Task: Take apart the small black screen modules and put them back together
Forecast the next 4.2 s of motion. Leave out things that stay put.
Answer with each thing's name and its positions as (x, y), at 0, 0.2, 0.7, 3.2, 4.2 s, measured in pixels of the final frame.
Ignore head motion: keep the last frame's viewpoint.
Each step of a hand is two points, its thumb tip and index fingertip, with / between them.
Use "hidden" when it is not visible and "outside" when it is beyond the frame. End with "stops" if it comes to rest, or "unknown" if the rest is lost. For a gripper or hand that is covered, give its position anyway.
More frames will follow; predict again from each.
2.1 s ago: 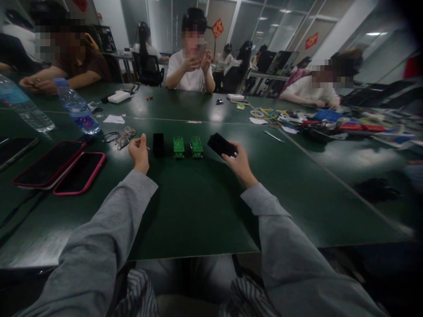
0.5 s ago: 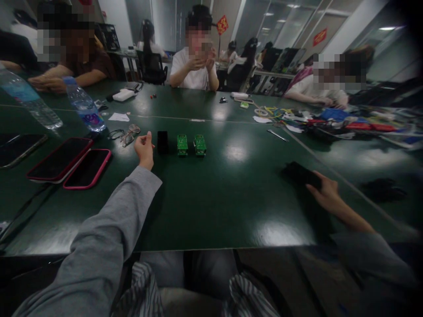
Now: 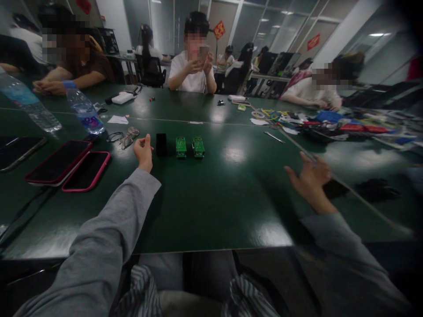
black plastic module case: (334, 188) (334, 188) (334, 188) (314, 183) (209, 145)
green circuit board with screen: (198, 146) (198, 146) (203, 150) (318, 174) (211, 141)
left hand: (148, 134)/(148, 140) (148, 134)/(148, 140) (149, 134)/(148, 140) (150, 134)/(149, 141) (162, 144)/(160, 137)
right hand: (286, 167)/(297, 151) (213, 161)/(214, 147) (201, 154)/(203, 146) (312, 175)/(323, 175) (214, 146)/(215, 139)

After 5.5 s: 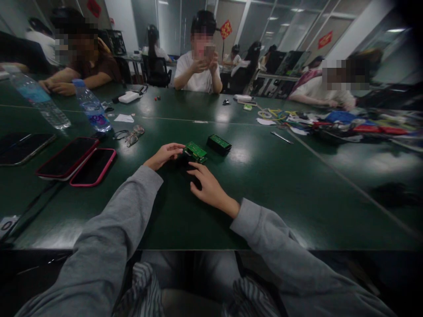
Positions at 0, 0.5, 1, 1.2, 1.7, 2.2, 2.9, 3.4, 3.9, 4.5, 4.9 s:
black plastic module case: (190, 171) (224, 184) (305, 186) (345, 187) (345, 187) (345, 187) (345, 187) (345, 187) (314, 185) (187, 152) (190, 152)
green circuit board with screen: (196, 152) (196, 152) (196, 152) (196, 152) (191, 154) (203, 156) hidden hidden (316, 181) (187, 149) (190, 150)
left hand: (183, 152)/(185, 148) (181, 151)/(183, 147) (181, 150)/(183, 147) (181, 150)/(183, 147) (180, 148)/(182, 145) (182, 148)/(184, 146) (181, 148)/(183, 146) (181, 148)/(184, 147) (182, 148)/(184, 147) (177, 142)/(177, 139) (181, 148)/(179, 141)
right hand: (190, 184)/(186, 174) (239, 195)/(236, 179) unknown

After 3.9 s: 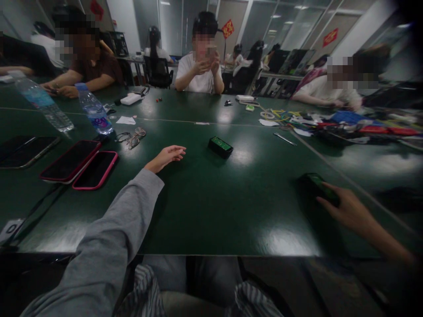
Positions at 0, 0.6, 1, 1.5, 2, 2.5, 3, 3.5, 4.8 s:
black plastic module case: (220, 148) (220, 148) (220, 148) (220, 148) (220, 148) (220, 148) (220, 147) (210, 149) (205, 147)
black plastic module case: (317, 190) (187, 157) (191, 156) (192, 157) (189, 151) stops
green circuit board with screen: (221, 144) (221, 144) (221, 144) (221, 144) (221, 144) (221, 144) (220, 143) (209, 148) (204, 144)
green circuit board with screen: (320, 185) (188, 152) (191, 153) (191, 157) (189, 147) (190, 147) hidden hidden hidden
left hand: (183, 151)/(185, 149) (178, 145)/(178, 142) (182, 151)/(180, 143) (182, 155)/(183, 146) (182, 152)/(182, 144) (187, 149)/(187, 144) (196, 162)/(198, 152) (195, 161)/(196, 151) (194, 159)/(195, 150)
right hand: (307, 195)/(306, 180) (190, 167)/(192, 149) (194, 165)/(196, 152) (193, 166)/(195, 153) (195, 161)/(189, 148) (203, 153)/(199, 147) (222, 146)/(227, 147) (213, 154)/(215, 147) (208, 156)/(208, 144)

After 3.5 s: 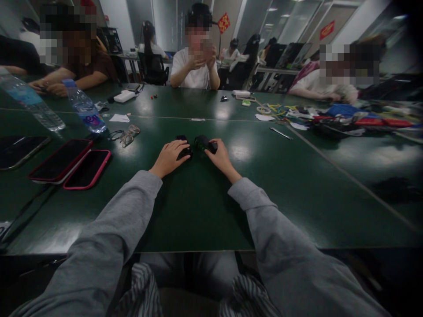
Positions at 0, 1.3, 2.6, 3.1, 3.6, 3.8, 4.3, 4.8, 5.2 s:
black plastic module case: (183, 146) (183, 146) (175, 144) stops
left hand: (190, 157)/(191, 147) (188, 156)/(189, 146) (178, 147)/(181, 144) (176, 148)/(178, 139) (174, 149)/(178, 139) (173, 149)/(175, 137) stops

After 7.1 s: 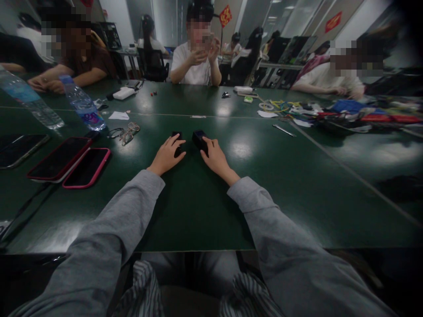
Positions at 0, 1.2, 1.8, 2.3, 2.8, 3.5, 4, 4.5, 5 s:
black plastic module case: (200, 141) (200, 140) (200, 141) (211, 128) (212, 137) (217, 139) stops
black plastic module case: (176, 143) (156, 131) (166, 140) (167, 140) (166, 139) (166, 135) stops
green circuit board with screen: (200, 137) (200, 137) (200, 137) (196, 142) (196, 142) (197, 140) (199, 140) (197, 141) (193, 142)
left hand: (185, 154)/(185, 142) (161, 139)/(163, 133) (168, 145)/(171, 140) (170, 146)/(173, 140) (170, 145)/(173, 141) (181, 148)/(181, 144) (185, 153)/(182, 146) (188, 155)/(186, 145) (186, 154)/(188, 145)
right hand: (203, 151)/(203, 138) (203, 151)/(204, 138) (201, 151)/(203, 138) (211, 142)/(214, 127) (210, 142)/(214, 128) (198, 149)/(198, 144) (198, 149)/(200, 145) (196, 153)/(197, 145) (195, 155)/(192, 145)

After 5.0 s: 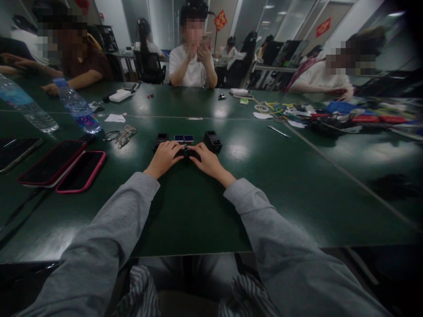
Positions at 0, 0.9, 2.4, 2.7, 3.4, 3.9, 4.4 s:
left hand: (182, 156)/(184, 147) (183, 157)/(183, 147) (170, 145)/(175, 143) (171, 146)/(175, 143) (171, 147)/(174, 140) stops

